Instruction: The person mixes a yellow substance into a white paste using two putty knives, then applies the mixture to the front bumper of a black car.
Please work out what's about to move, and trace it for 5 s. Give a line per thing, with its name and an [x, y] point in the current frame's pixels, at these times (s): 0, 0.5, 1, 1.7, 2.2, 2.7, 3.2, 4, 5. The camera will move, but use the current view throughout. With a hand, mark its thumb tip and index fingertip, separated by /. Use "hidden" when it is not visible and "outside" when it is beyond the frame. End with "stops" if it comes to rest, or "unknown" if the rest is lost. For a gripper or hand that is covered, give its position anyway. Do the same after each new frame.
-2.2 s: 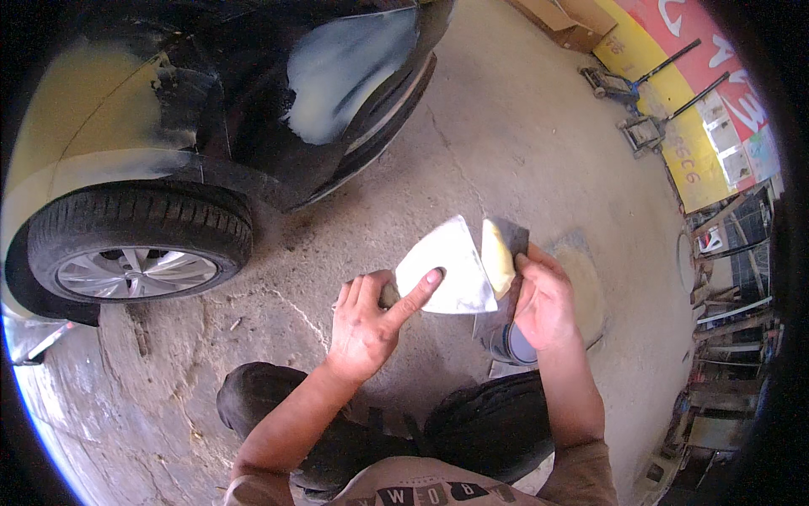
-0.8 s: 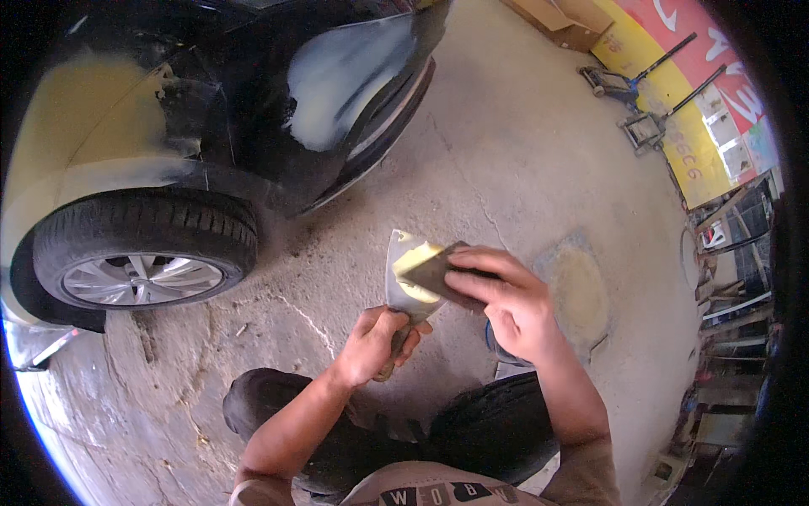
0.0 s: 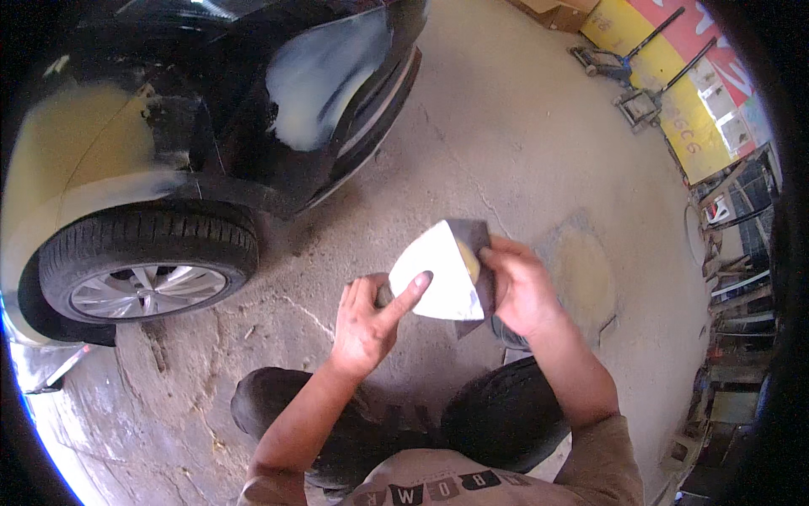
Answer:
wooden-handled putty knife: [430, 276] [424, 277] [389, 256] [416, 274] [446, 281] [428, 275] [400, 260] [412, 272] [429, 278]
dark rectangular putty spreader: [475, 273] [478, 230] [416, 270] [466, 253] [454, 280] [511, 205] [437, 246] [467, 250] [501, 206]
left hand: [388, 306]/[427, 277] [405, 310]/[428, 326] [400, 299]/[412, 292] [395, 311]/[417, 328] [401, 311]/[442, 284] [409, 312]/[429, 318] [402, 302]/[418, 310] [390, 310]/[415, 322] [407, 313]/[429, 326]
right hand: [484, 251]/[463, 242] [500, 244]/[483, 233] [447, 289]/[412, 268] [477, 263]/[463, 251] [476, 257]/[457, 250] [528, 227]/[514, 218] [468, 275]/[437, 253] [480, 265]/[465, 254] [522, 227]/[512, 205]

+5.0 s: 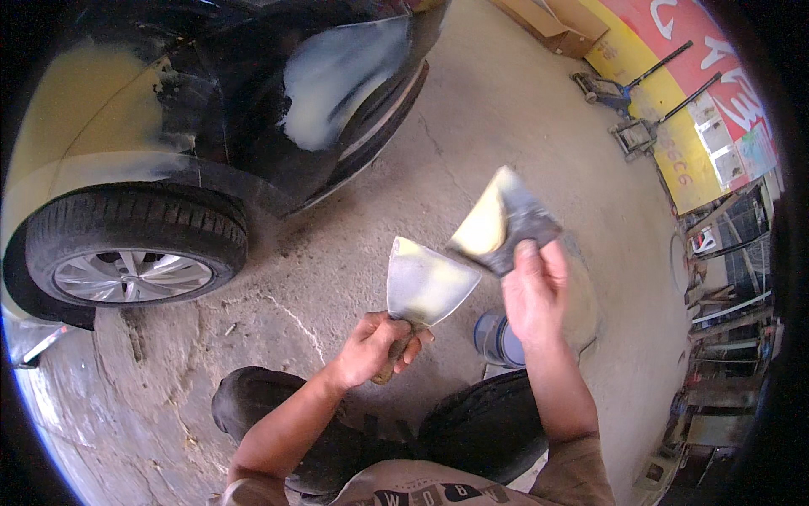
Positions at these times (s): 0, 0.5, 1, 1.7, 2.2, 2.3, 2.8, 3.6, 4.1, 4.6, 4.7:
wooden-handled putty knife: [425, 288] [388, 265] [389, 274] [438, 286] [410, 271] [425, 290] [403, 271] [441, 288] [410, 258] [398, 269] [387, 266]
dark rectangular putty spreader: [504, 224] [425, 267] [430, 272] [440, 303] [518, 213] [488, 231] [459, 300] [492, 262] [513, 235] [474, 237] [474, 226]
left hand: [401, 321]/[421, 336] [393, 309]/[408, 309] [385, 314]/[404, 330] [391, 316]/[432, 286] [387, 309]/[405, 314] [392, 317]/[412, 333] [383, 306]/[402, 321] [392, 323]/[428, 289] [381, 300]/[399, 268] [387, 311]/[408, 315] [386, 306]/[406, 307]
right hand: [522, 246]/[514, 224] [450, 288]/[423, 264] [451, 294]/[425, 274] [462, 278]/[444, 266] [534, 232]/[525, 209] [511, 253]/[497, 232] [470, 273]/[464, 271] [462, 277]/[446, 269] [538, 241]/[535, 222] [488, 262]/[472, 236] [484, 264]/[466, 233]

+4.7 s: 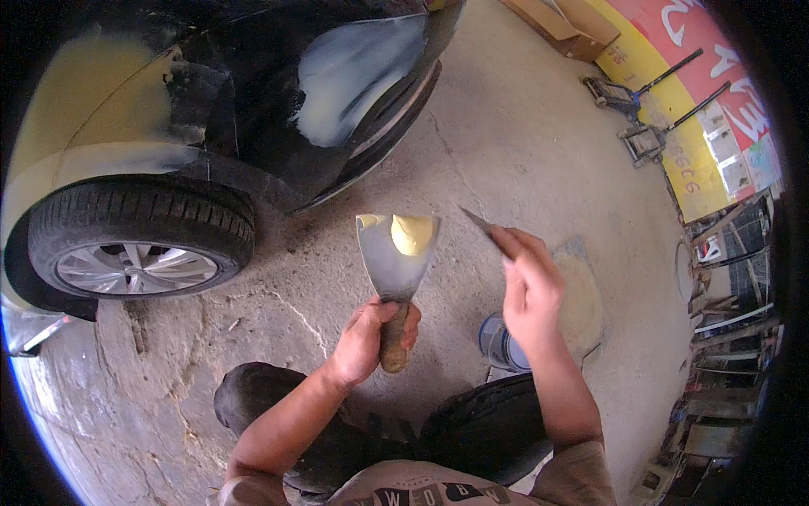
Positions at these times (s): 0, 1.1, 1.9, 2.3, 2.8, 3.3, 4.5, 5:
wooden-handled putty knife: [397, 267] [437, 286] [430, 285] [399, 265] [400, 265] [430, 269] [409, 276] [406, 273]
dark rectangular putty spreader: [485, 229] [469, 285] [502, 241] [456, 247] [444, 276] [465, 272] [480, 259] [483, 252]
left hand: [395, 307]/[414, 309] [399, 320]/[421, 293] [410, 323]/[429, 337] [400, 305]/[421, 300] [395, 305]/[410, 323] [400, 319]/[415, 293] [395, 318]/[419, 337] [390, 313]/[412, 331]
right hand: [494, 268]/[478, 237] [474, 279]/[463, 272] [517, 259]/[503, 248] [477, 277]/[455, 254] [465, 299]/[442, 281] [476, 268]/[468, 263] [497, 271]/[486, 257] [498, 268]/[483, 254]

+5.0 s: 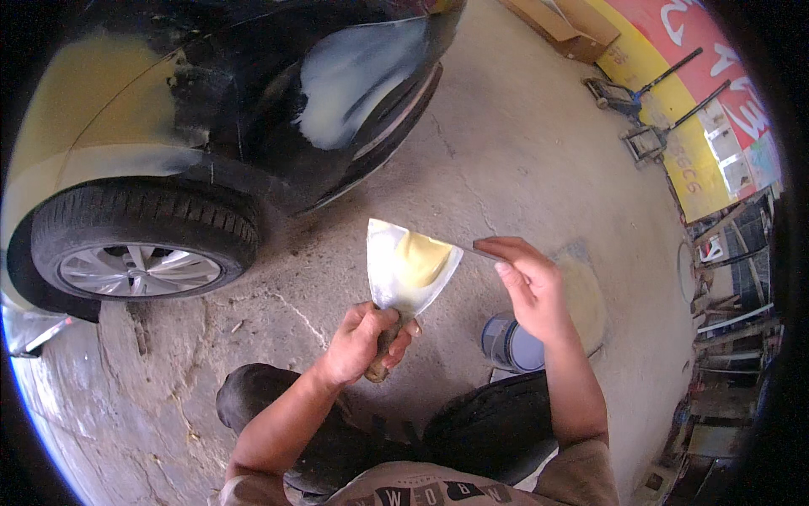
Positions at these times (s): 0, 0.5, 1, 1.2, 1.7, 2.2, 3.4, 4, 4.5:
wooden-handled putty knife: [407, 275] [399, 271] [448, 296] [438, 280] [431, 291] [420, 292] [418, 290] [439, 310] [448, 324]
dark rectangular putty spreader: [484, 253] [484, 266] [480, 302] [496, 284] [515, 248] [475, 272] [471, 272] [495, 259] [468, 281]
left hand: [391, 314]/[414, 333] [387, 315]/[406, 318] [400, 326]/[448, 306] [392, 317]/[439, 291] [406, 327]/[426, 342] [396, 333]/[421, 348] [396, 325]/[413, 344] [405, 341]/[421, 363] [415, 353]/[428, 382]
right hand: [499, 269]/[484, 255] [494, 267]/[483, 258] [493, 283]/[471, 264] [516, 271]/[496, 251] [531, 267]/[518, 242] [487, 284]/[473, 269] [502, 291]/[481, 271] [504, 256]/[500, 257] [466, 267]/[453, 290]

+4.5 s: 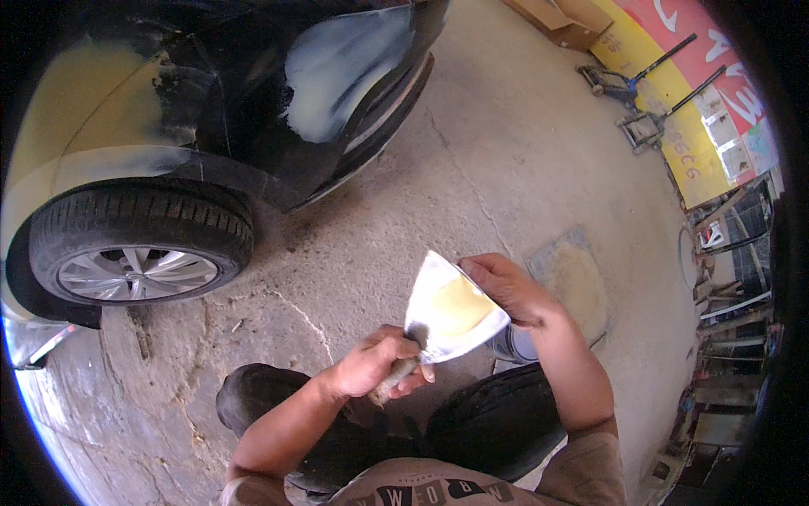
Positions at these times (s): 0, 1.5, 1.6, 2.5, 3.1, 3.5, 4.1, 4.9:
wooden-handled putty knife: [446, 315] [440, 301] [432, 293] [428, 265] [419, 278] [392, 258] [413, 280] [434, 266]
dark rectangular putty spreader: [465, 271] [485, 259] [488, 263] [521, 282] [483, 260] [424, 271] [452, 255] [511, 261]
left hand: [413, 345]/[427, 375] [410, 334]/[429, 362] [406, 331]/[426, 355] [385, 302]/[423, 269] [400, 318]/[425, 331] [400, 300]/[418, 313] [393, 313]/[418, 333] [394, 305]/[431, 270]
right hand: [462, 256]/[450, 280] [497, 260]/[489, 262] [494, 264]/[488, 266] [543, 250]/[532, 240] [492, 268]/[476, 239] [440, 300]/[409, 275] [481, 273]/[455, 255] [534, 238]/[519, 223]

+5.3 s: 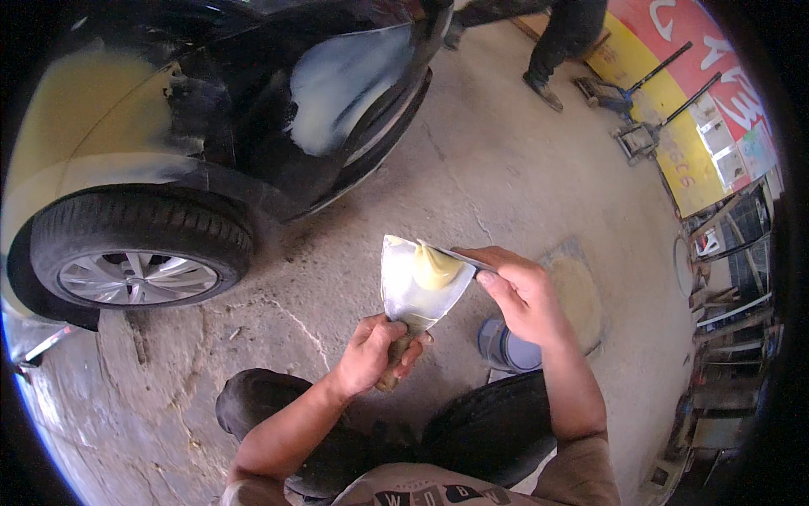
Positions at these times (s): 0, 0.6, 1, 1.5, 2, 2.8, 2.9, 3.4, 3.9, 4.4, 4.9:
wooden-handled putty knife: [420, 287] [389, 262] [408, 285] [443, 296] [427, 287] [396, 275] [391, 259] [411, 282] [434, 286] [427, 289] [396, 273]
dark rectangular putty spreader: [464, 259] [417, 278] [459, 262] [458, 307] [520, 229] [432, 256] [418, 276] [466, 276] [478, 283] [488, 258] [469, 296]
left hand: [399, 325]/[425, 339] [396, 313]/[412, 326] [387, 321]/[408, 340] [394, 324]/[442, 299] [408, 325]/[427, 332] [399, 315]/[411, 321] [396, 313]/[408, 325] [388, 319]/[407, 336] [387, 318]/[432, 287] [402, 326]/[423, 342] [385, 308]/[401, 319]
right hand: [480, 275]/[465, 251] [436, 302]/[408, 283] [472, 277]/[458, 263] [476, 274]/[454, 263] [537, 246]/[525, 230] [450, 291]/[425, 265] [440, 302]/[410, 282] [470, 278]/[461, 269] [494, 263]/[473, 253] [506, 270]/[498, 273] [484, 265]/[474, 265]

